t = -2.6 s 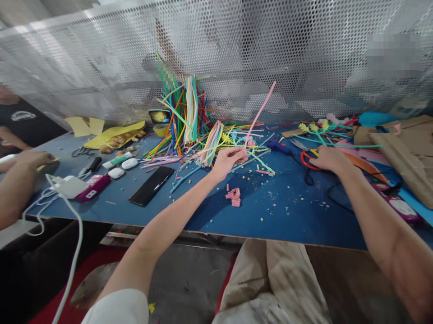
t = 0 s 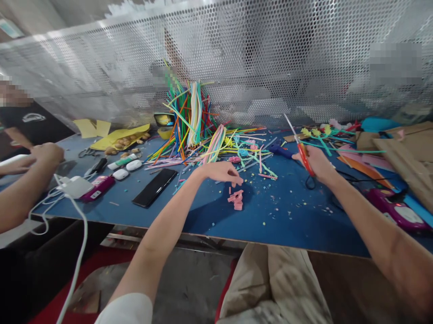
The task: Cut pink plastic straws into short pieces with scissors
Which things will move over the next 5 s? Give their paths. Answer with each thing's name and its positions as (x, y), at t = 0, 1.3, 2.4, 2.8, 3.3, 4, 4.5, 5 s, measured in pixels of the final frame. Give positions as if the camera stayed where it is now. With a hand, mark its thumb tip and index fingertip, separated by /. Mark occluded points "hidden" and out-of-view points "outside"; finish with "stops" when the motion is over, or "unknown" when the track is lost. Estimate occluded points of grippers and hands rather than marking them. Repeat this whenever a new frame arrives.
red-handled scissors: (301, 149) (308, 159) (308, 159) (308, 159) (308, 159) hidden hidden hidden
long pink straw: (260, 160) (260, 160) (285, 136) (283, 141) (273, 140) (265, 131) (265, 132) (261, 122)
short pink straw piece: (237, 182) (234, 189) (254, 168) (257, 171) (259, 171) (255, 165) (253, 163) (249, 157)
left hand: (242, 184)/(238, 185) (234, 191)/(233, 191) (257, 172)/(258, 171) (260, 170)/(261, 175) (260, 171)/(261, 176) (258, 166)/(258, 168) (256, 164)/(255, 164) (252, 158)/(252, 158)
right hand: (292, 155)/(300, 157) (258, 167)/(270, 172) (268, 164)/(268, 166) (263, 168)/(261, 169) (261, 168)/(260, 171) (292, 155)/(292, 152) unknown

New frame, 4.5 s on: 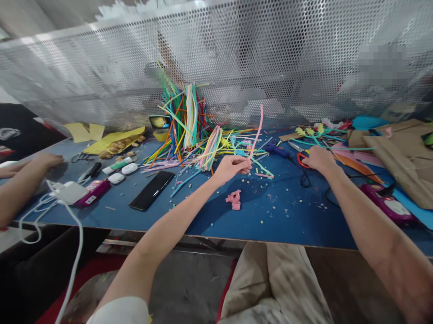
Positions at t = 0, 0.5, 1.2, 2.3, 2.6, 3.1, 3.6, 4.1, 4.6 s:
red-handled scissors: hidden hidden (269, 174) (298, 155) (302, 152) (304, 157) hidden hidden hidden
long pink straw: (259, 132) (255, 123) (262, 129) (261, 161) (261, 161) (261, 161) (261, 161) (275, 137) (272, 136)
short pink straw piece: (249, 163) (245, 157) (248, 161) (244, 159) (238, 181) (238, 177) (239, 173) (239, 169) (236, 187)
left hand: (252, 164)/(252, 164) (248, 158)/(248, 158) (250, 164)/(251, 164) (246, 162)/(247, 164) (242, 180)/(237, 183) (250, 160)/(247, 158) (244, 149)/(243, 149) (243, 170)/(241, 168) (237, 191)/(236, 191)

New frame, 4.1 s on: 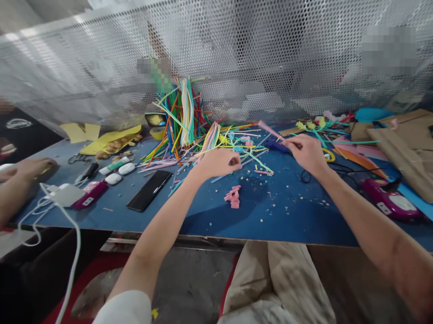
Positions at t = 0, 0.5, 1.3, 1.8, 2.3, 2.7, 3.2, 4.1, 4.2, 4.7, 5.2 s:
red-handled scissors: hidden hidden (306, 154) (306, 154) (306, 154) (306, 154) (306, 154) (306, 154) (306, 154) (305, 154) (312, 145)
long pink straw: (273, 132) (269, 131) (274, 130) (278, 130) (281, 142) (279, 145) (272, 142) (275, 142) (272, 140) (260, 133) (256, 128)
short pink straw piece: (237, 167) (234, 185) (231, 186) (239, 167) (254, 167) (255, 166) (256, 167) (257, 166) (256, 165) (249, 156) (245, 153)
left hand: (241, 168)/(239, 166) (235, 190)/(234, 189) (234, 187)/(235, 187) (240, 168)/(239, 171) (256, 166)/(257, 169) (259, 169)/(259, 171) (259, 170)/(259, 173) (259, 168)/(261, 169) (259, 168)/(260, 169) (250, 158)/(250, 159) (246, 155)/(246, 156)
right hand: (285, 144)/(282, 144) (277, 150)/(274, 152) (276, 151)/(275, 155) (273, 152)/(271, 153) (260, 164)/(260, 161) (260, 164)/(260, 162) (261, 162)/(259, 160) (262, 161)/(260, 161) (262, 160)/(259, 160) (308, 153)/(316, 150) (313, 147)/(323, 146)

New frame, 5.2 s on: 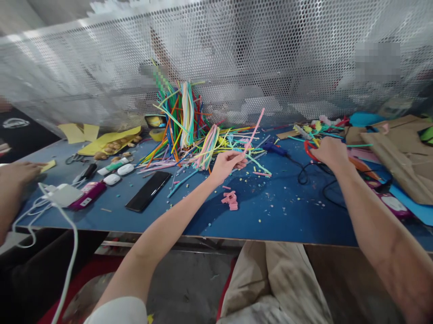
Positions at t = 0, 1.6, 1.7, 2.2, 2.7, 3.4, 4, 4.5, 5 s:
red-handled scissors: (309, 148) (267, 174) (268, 174) (265, 175) (284, 164) (301, 154) stops
long pink straw: (255, 131) (261, 133) (266, 131) (252, 159) (252, 159) (252, 159) (252, 159) (259, 144) (270, 147)
short pink straw piece: (244, 155) (245, 157) (245, 157) (244, 157) (238, 168) (226, 190) (227, 189) (230, 182) (249, 162)
left hand: (245, 157)/(245, 158) (247, 158)/(245, 160) (246, 159)/(246, 160) (245, 160)/(245, 160) (239, 171)/(240, 171) (226, 191)/(226, 192) (226, 192)/(226, 191) (229, 185)/(231, 184) (250, 164)/(251, 162)
right hand: (310, 150)/(319, 149) (257, 181)/(265, 178) stops

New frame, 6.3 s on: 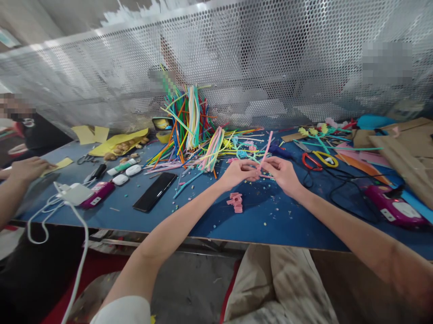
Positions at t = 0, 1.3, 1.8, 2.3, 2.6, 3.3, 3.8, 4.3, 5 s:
red-handled scissors: (309, 158) hidden (325, 142) (300, 163) (280, 169) (274, 176) (272, 176) (272, 169) (301, 158)
long pink straw: (267, 150) (256, 140) (255, 137) (250, 132) (258, 137) (267, 141) (264, 140) (253, 165) (252, 166)
short pink straw piece: (258, 169) (251, 162) (251, 160) (247, 157) (250, 158) (252, 161) (251, 161) (245, 159) hidden
left hand: (261, 174)/(260, 168) (253, 163)/(253, 161) (253, 162)/(253, 161) (249, 156)/(249, 156) (250, 159)/(251, 158) (253, 163)/(252, 163) (251, 164)/(251, 165) (246, 165)/(247, 165) (256, 177)/(250, 177)

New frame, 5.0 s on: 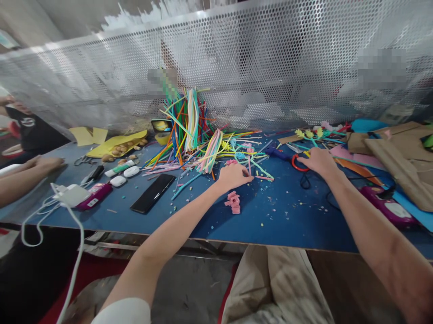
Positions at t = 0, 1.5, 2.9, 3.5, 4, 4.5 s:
red-handled scissors: (298, 160) (297, 160) (297, 160) (297, 160) (302, 158) (300, 151)
long pink straw: (250, 167) (263, 170) (266, 162) (257, 150) (254, 147) (250, 145)
short pink straw piece: hidden (231, 187) (253, 173) (249, 165) (248, 163) (245, 160)
left hand: (254, 178)/(248, 178) (233, 188)/(232, 190) (256, 177)/(258, 176) (251, 167)/(251, 164) (249, 165)/(249, 162) (247, 161)/(247, 159)
right hand: (298, 158)/(308, 158) (259, 173)/(259, 177) (258, 172)/(257, 173) (301, 163)/(309, 160) (305, 158)/(314, 151) (291, 152)/(298, 158)

